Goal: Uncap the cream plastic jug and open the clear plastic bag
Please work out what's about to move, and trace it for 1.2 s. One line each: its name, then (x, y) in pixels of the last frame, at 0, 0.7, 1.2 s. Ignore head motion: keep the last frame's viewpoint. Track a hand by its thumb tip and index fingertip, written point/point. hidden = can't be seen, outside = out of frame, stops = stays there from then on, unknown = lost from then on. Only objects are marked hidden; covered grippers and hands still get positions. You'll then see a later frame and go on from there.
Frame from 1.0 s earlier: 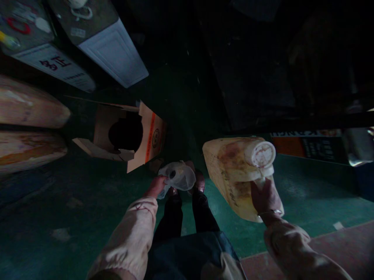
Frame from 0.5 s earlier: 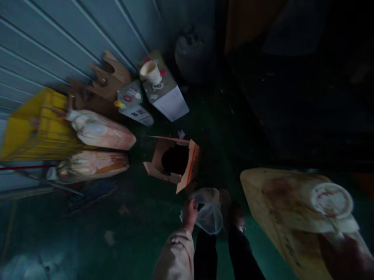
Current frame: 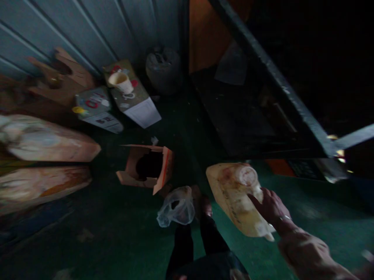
white round jug cap: (246, 175) (248, 174) outside
left hand: (204, 256)/(201, 243) (204, 211)/(202, 203) (230, 245)/(227, 230)
right hand: (254, 194)/(264, 191) (245, 188)/(241, 171) (373, 163)/outside

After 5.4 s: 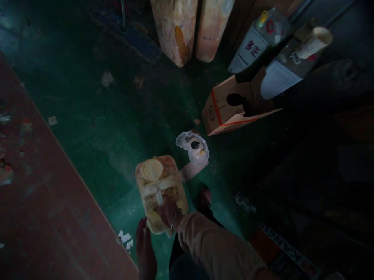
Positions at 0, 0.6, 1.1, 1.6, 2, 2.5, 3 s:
left hand: (146, 230)/(146, 219) (200, 190)/(194, 180) (203, 167)/(198, 169) (202, 161)/(201, 161) (201, 162)/(200, 159) unknown

